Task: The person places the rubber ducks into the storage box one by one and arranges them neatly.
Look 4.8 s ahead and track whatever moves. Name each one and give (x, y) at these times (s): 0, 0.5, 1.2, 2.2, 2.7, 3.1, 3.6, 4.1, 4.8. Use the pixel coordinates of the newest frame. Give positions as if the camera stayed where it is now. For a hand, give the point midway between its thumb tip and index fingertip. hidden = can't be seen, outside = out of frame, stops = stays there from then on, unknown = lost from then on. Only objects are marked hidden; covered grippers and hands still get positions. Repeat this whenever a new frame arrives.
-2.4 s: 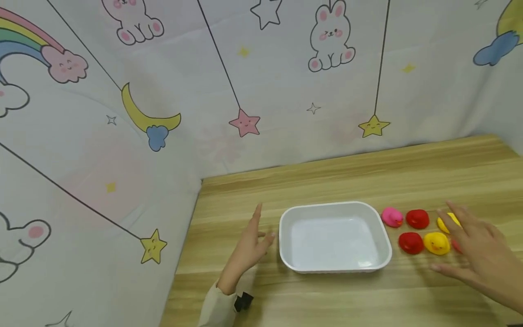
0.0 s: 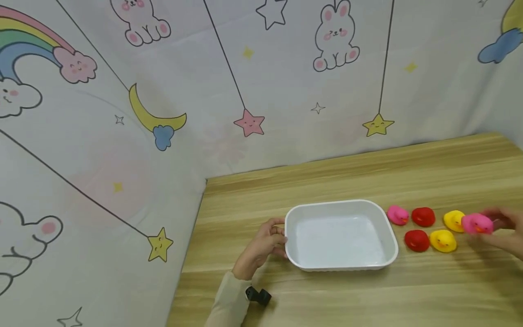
pink rubber duck: (476, 223) (448, 210) (404, 195) (327, 192) (305, 209) (302, 220) (305, 228) (307, 231) (309, 233)
right hand: (461, 222) (435, 207) (394, 196) (318, 194) (298, 210) (296, 221) (299, 231) (303, 233) (311, 218)

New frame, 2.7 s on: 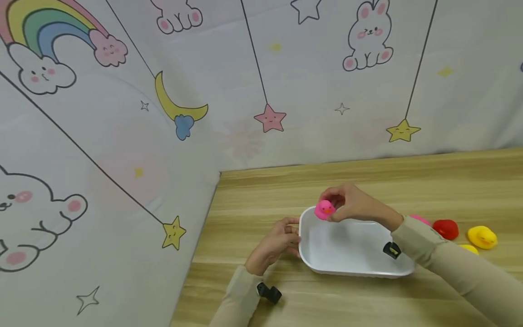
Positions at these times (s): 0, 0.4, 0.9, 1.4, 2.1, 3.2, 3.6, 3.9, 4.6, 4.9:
pink rubber duck: (324, 210) (320, 221) (321, 230) (323, 233) stops
yellow rubber duck: (482, 237) (482, 237) (482, 237) (482, 237) (482, 237) (482, 237) (482, 237) (482, 237) (488, 233) (484, 224)
right hand: (318, 211) (314, 222) (316, 232) (319, 234) (331, 220) (446, 207) (471, 221) (474, 232) (473, 229) (470, 220)

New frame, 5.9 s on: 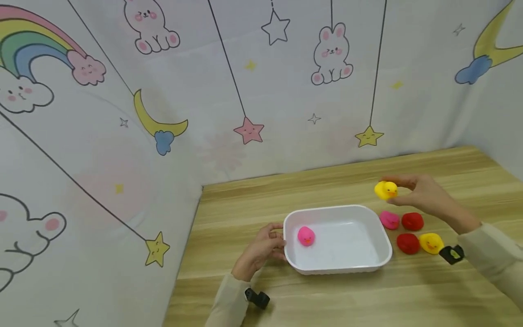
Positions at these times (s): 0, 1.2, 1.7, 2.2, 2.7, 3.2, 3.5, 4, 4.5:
yellow rubber duck: (386, 190) (326, 202) (321, 211) (326, 226) (330, 232) stops
right hand: (376, 189) (318, 200) (312, 212) (320, 227) (325, 231) (326, 232) (333, 217) (361, 204) (382, 215)

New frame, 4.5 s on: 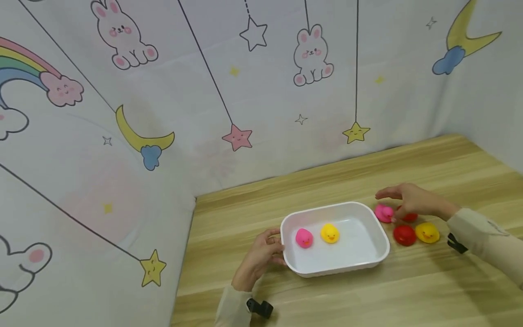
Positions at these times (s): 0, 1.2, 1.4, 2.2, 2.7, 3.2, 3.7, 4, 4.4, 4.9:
pink rubber duck: (384, 213) (382, 193) (379, 191) (350, 202) (343, 213) (344, 217) (349, 226) stops
right hand: (375, 208) (372, 194) (369, 191) (343, 200) (336, 210) (337, 217) (341, 229) (342, 229) (343, 224) (376, 202)

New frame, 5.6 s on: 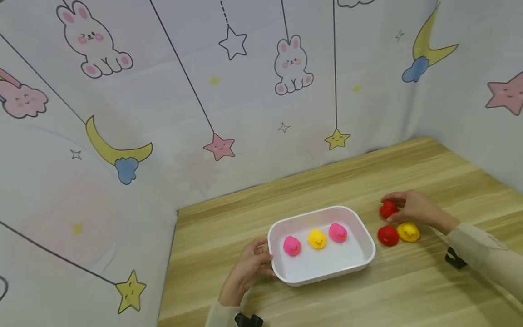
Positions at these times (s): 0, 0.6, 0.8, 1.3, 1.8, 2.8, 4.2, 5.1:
red rubber duck: (388, 210) (384, 203) (375, 198) (348, 199) (321, 215) (296, 252) (298, 267) (298, 267)
right hand: (376, 210) (372, 206) (365, 200) (339, 201) (313, 218) (287, 256) (297, 254) (381, 217)

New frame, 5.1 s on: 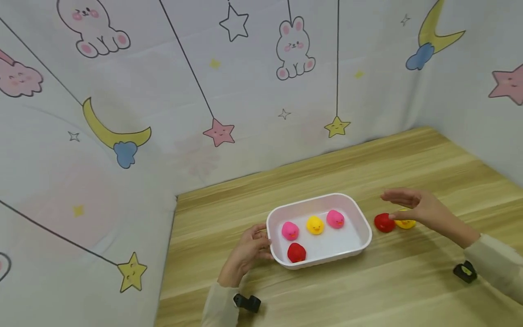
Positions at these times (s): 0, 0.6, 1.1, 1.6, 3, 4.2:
yellow rubber duck: (405, 222) (404, 218) (404, 212) (388, 204) (322, 234) (322, 244)
right hand: (379, 205) (396, 217) (395, 210) (380, 202) (315, 233) (315, 243)

